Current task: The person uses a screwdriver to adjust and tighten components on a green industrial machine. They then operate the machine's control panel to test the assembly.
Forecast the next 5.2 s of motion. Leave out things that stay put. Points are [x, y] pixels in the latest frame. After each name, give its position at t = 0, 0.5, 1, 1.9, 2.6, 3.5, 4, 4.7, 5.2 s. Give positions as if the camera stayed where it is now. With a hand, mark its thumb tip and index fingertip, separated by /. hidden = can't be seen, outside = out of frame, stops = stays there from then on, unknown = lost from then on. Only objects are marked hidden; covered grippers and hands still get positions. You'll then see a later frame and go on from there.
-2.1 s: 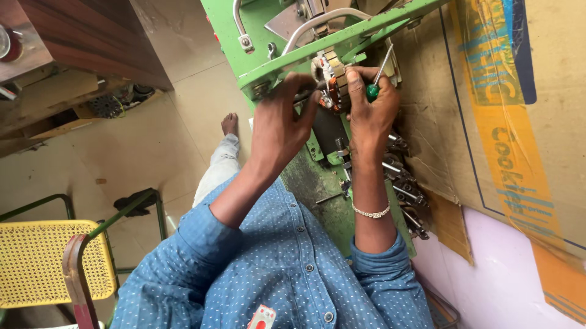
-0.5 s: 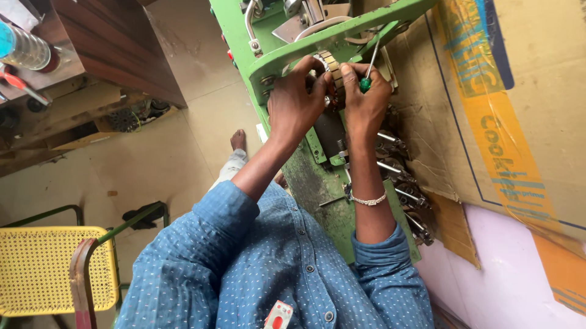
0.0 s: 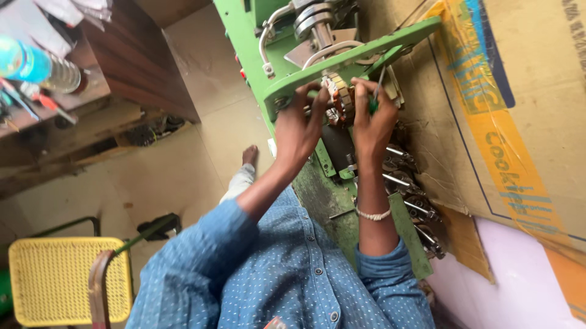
green-handled screwdriver: [375, 99] [359, 99] [341, 66] [351, 67] [341, 73] [331, 82] [326, 84] [321, 87] [323, 133]
copper-wound motor stator: [338, 99] [332, 76] [315, 69] [320, 71] [314, 58] [314, 60] [310, 60] [310, 61] [319, 57]
left hand: [324, 96]/[318, 88] outside [293, 39]/[321, 28] [298, 47]/[340, 35] [299, 28]/[328, 25] [297, 42]/[343, 25] [308, 38]/[349, 28] [296, 45]/[333, 37] [309, 41]/[333, 34]
right hand: [357, 83]/[355, 80] [327, 92]/[354, 82] [309, 66]/[336, 64] [317, 63]/[337, 62] [312, 69]/[332, 67] [299, 77]/[330, 58] [299, 83]/[328, 66] [304, 80]/[331, 65] [300, 140]/[320, 136]

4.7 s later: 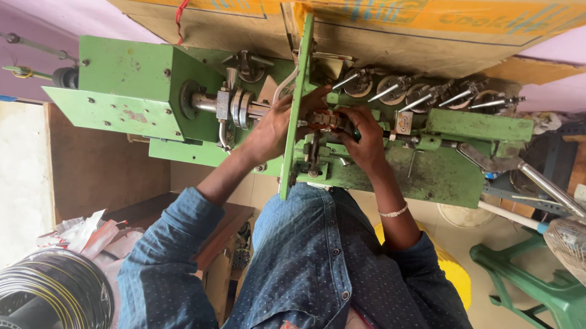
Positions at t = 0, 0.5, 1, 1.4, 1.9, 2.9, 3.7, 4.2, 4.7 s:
green-handled screwdriver: [354, 133] [382, 147] [407, 160] [412, 168] stops
copper-wound motor stator: [322, 121] [330, 119] [336, 123] [330, 118] [330, 111] [326, 116] [312, 111] stops
winged steel winding head: [261, 110] [261, 110] [261, 110] [261, 110] [261, 110] [261, 110] [261, 110] [267, 110] [292, 97]
left hand: [317, 135]/[331, 108] [322, 127]/[327, 106] [321, 135]/[331, 104] [316, 129]/[322, 99] [307, 118]/[313, 88] [308, 122]/[311, 95] [198, 155]/[206, 149] [265, 134]/[274, 101] [298, 116]/[300, 98]
right hand: [332, 133]/[338, 109] [368, 156]/[375, 138] [404, 156]/[408, 149] [343, 131]/[350, 112] [314, 123]/[326, 92] [319, 121]/[327, 95] [371, 152]/[367, 144] [451, 172]/[453, 165] [216, 105]/[215, 87]

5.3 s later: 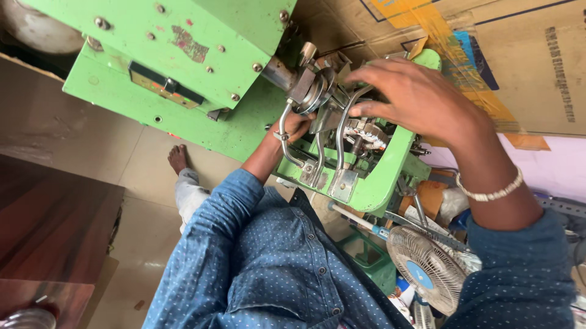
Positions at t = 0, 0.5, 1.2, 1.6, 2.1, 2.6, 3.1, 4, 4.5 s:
winged steel winding head: [331, 98] [341, 94] [326, 94] [329, 90] [360, 53] [351, 53] [377, 59] [347, 72] [342, 78]
steel lever handle: [420, 210] [420, 210] [424, 194] [426, 185] [440, 198] stops
left hand: [317, 114]/[319, 102] [329, 108]/[325, 89] [313, 105]/[313, 92] [312, 107]/[311, 94] [349, 61]/[332, 38] [345, 54]/[339, 43] [366, 92]/[348, 55] [330, 94]/[336, 88] [323, 97]/[328, 92]
right hand: [352, 113]/[353, 76] [354, 140]/[348, 107] [448, 166]/[450, 160] [448, 196]/[426, 183] [515, 176]/[509, 168] [360, 85]/[337, 27] [389, 51]/[366, 27] [351, 56]/[335, 46] [354, 70]/[341, 61]

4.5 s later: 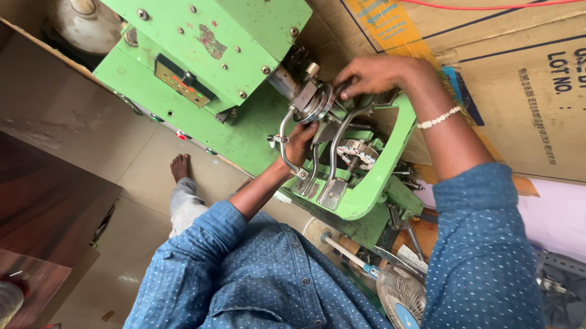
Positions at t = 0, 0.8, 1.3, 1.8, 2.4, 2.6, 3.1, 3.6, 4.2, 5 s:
copper-wound motor stator: [358, 153] [358, 153] [358, 153] [369, 161] [366, 158] [365, 161] [363, 162] [377, 165] [368, 162] [350, 148]
winged steel winding head: [333, 111] [311, 125] [345, 135] [345, 135] [345, 135] [345, 135] [345, 135] [345, 135] [341, 134] [346, 137]
left hand: [314, 125]/[319, 122] [283, 139]/[287, 129] [325, 206]/[333, 193] [313, 199]/[321, 183] [306, 243]/[306, 238] [297, 234]/[292, 230] [266, 216]/[270, 210] [277, 154]/[276, 155] [301, 144]/[303, 140] [338, 154]/[330, 140]
right hand: [341, 102]/[331, 93] [439, 191]/[434, 186] [404, 188]/[402, 172] [396, 178]/[396, 167] [392, 175]/[392, 164] [393, 177]/[392, 167] [383, 178]/[395, 168] [405, 173]/[412, 161] [391, 178]/[398, 169] [414, 191]/[406, 182]

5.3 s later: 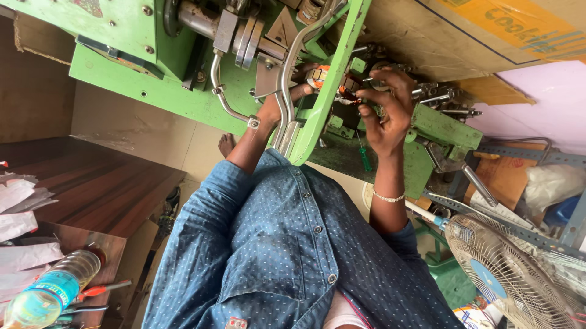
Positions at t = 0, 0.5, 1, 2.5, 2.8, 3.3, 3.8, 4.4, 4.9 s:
copper-wound motor stator: [333, 84] [338, 82] [343, 88] [346, 79] [337, 82] [333, 87] [339, 79] [328, 79] [329, 73]
winged steel winding head: [273, 51] [273, 51] [273, 51] [283, 64] [284, 60] [278, 63] [269, 70] [285, 57] [287, 48]
left hand: [311, 90]/[312, 68] [311, 85]/[319, 84] [323, 91]/[321, 63] [306, 79]/[311, 63] [315, 85]/[312, 68] [308, 92]/[308, 66] [307, 93]/[308, 79] [314, 87]/[308, 67] [314, 90]/[322, 85]
right hand: [361, 105]/[361, 92] [349, 99]/[353, 63] [324, 96]/[344, 66] [320, 94]/[339, 63] [323, 96]/[342, 62] [321, 96]/[336, 64] [322, 91]/[336, 60] [316, 90]/[330, 61] [361, 89]/[374, 32]

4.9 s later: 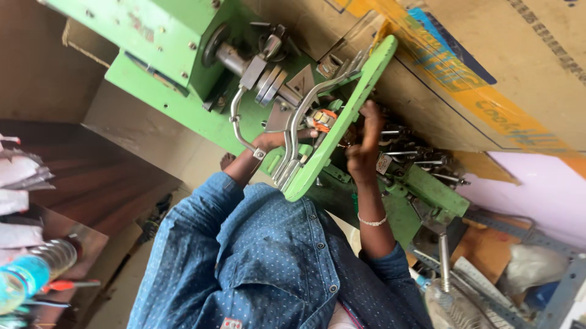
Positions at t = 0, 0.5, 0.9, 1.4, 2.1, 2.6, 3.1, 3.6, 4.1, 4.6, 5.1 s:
copper-wound motor stator: [328, 122] [326, 128] [341, 128] [343, 125] [346, 121] [345, 127] [353, 128] [357, 122] stops
winged steel winding head: [291, 98] [291, 98] [291, 98] [297, 108] [282, 99] [287, 103] [297, 115] [311, 101] [333, 100] [336, 95] [328, 96]
steel lever handle: [444, 260] [444, 260] [444, 260] [444, 260] [444, 260] [444, 260] [444, 260] [444, 260] [444, 260] [455, 244] [447, 252]
left hand: [313, 133]/[321, 131] [319, 137]/[326, 132] [329, 143]/[331, 137] [296, 134]/[297, 101] [284, 134]/[300, 99] [289, 126]/[298, 104] [300, 132]/[304, 106] [297, 135]/[304, 108] [305, 135]/[316, 113] [307, 135]/[316, 109] [304, 144]/[317, 115]
right hand: [348, 142]/[368, 100] [382, 111]/[372, 98] [362, 119]/[366, 113] [333, 141]/[353, 104] [328, 122]/[343, 102] [329, 127]/[345, 107] [340, 137]/[359, 115] [467, 199]/[463, 188] [385, 202]/[391, 193] [472, 253]/[449, 256] [465, 261]/[442, 265]

